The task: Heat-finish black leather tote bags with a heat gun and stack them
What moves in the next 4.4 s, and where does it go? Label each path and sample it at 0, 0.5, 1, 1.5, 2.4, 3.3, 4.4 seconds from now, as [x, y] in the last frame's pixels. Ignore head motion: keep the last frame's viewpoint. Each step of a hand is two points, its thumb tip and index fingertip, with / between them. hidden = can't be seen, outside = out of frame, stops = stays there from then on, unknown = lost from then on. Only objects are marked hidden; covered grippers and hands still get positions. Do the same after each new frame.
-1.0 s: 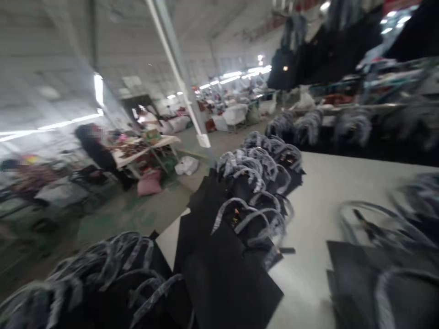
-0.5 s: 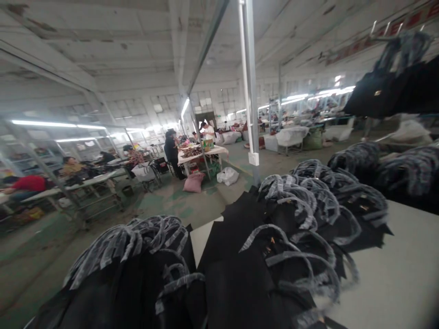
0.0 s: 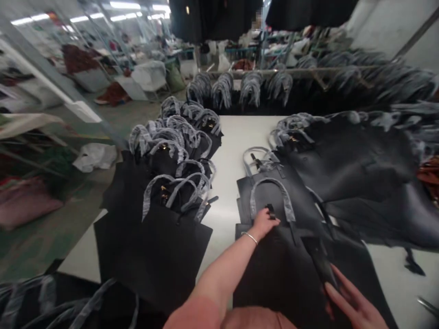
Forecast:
black heat gun nozzle with hose: hidden [317, 271] [317, 261] [329, 270] [310, 290] [306, 279] [304, 273]
black leather tote panel with wrapped handle: [281, 270] [278, 273] [277, 275] [277, 280] [278, 283] stops
left hand: [313, 254]/[310, 249] [284, 216]/[281, 213] [289, 238]/[294, 227] [283, 234]/[284, 233] [280, 255]/[271, 247] [263, 241]/[265, 242] [273, 244]/[274, 250]

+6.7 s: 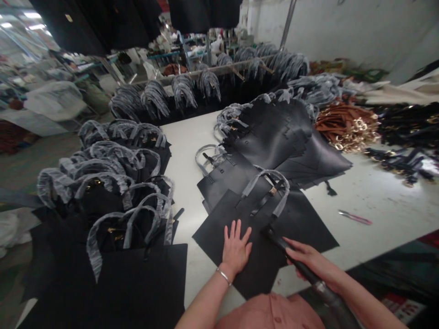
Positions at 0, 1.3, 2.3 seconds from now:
black heat gun nozzle with hose: [292, 254] [262, 223] [247, 217]
right hand: [286, 248]/[284, 240] [259, 220]/[259, 213] [238, 211]/[240, 203]

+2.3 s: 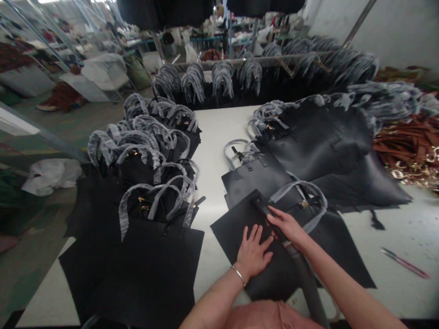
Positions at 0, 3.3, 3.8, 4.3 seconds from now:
black heat gun nozzle with hose: [276, 224] hidden [319, 292] [371, 317]
black leather tote panel with wrapped handle: [259, 245] [135, 259] hidden hidden
left hand: [274, 253]/[274, 236] [153, 212]/[149, 208] unknown

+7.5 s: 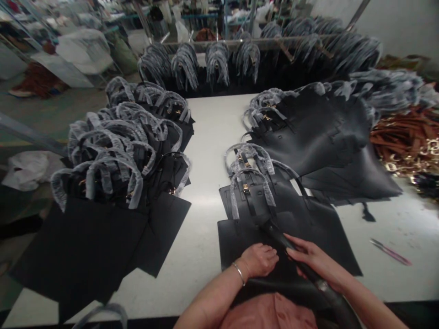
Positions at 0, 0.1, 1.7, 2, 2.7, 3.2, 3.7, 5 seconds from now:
black heat gun nozzle with hose: [285, 243] [286, 243] [238, 240] [238, 252] [237, 229] [244, 243] hidden [232, 240]
black leather tote panel with wrapped handle: [264, 260] [264, 259] [267, 258] [267, 257] [266, 253] [265, 249] [257, 235] [256, 258]
right hand: [286, 249]/[282, 235] [283, 245]/[280, 232] [228, 240]/[228, 227] [230, 251]/[229, 239] [229, 232]/[234, 218] [240, 251]/[240, 233] unknown

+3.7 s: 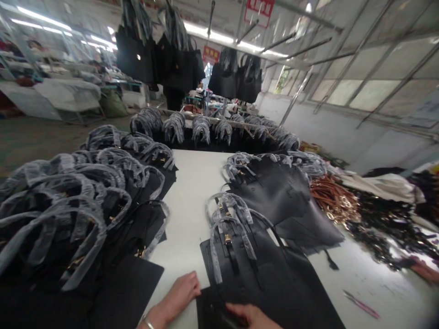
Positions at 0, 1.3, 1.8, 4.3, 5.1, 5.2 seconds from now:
black heat gun nozzle with hose: hidden [222, 319] [254, 299] [298, 297] [322, 321] [319, 320]
black leather tote panel with wrapped handle: [247, 306] outside outside [278, 286] outside outside
left hand: [201, 286]/[198, 292] outside outside [275, 279]/[268, 274] [257, 284]/[264, 285] [256, 294]/[262, 298]

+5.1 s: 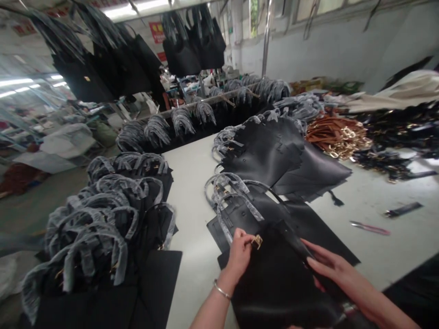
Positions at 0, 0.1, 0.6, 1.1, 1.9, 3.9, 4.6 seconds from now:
black heat gun nozzle with hose: [307, 258] [306, 258] [291, 276] [282, 271] [349, 274] [375, 271] [277, 258]
black leather tote panel with wrapped handle: [274, 279] [271, 281] [268, 291] [266, 292] [276, 279] [283, 279] [272, 280]
left hand: [251, 244]/[258, 243] [252, 252]/[258, 253] [257, 258]/[251, 267] [258, 259]/[254, 255] [252, 241]/[250, 228] [221, 217]/[225, 223] [268, 283]/[266, 264]
right hand: [306, 255]/[300, 240] [307, 260]/[302, 244] [292, 277]/[285, 260] [286, 275]/[276, 259] [339, 280]/[343, 275] [358, 279]/[364, 261] [262, 252]/[265, 251]

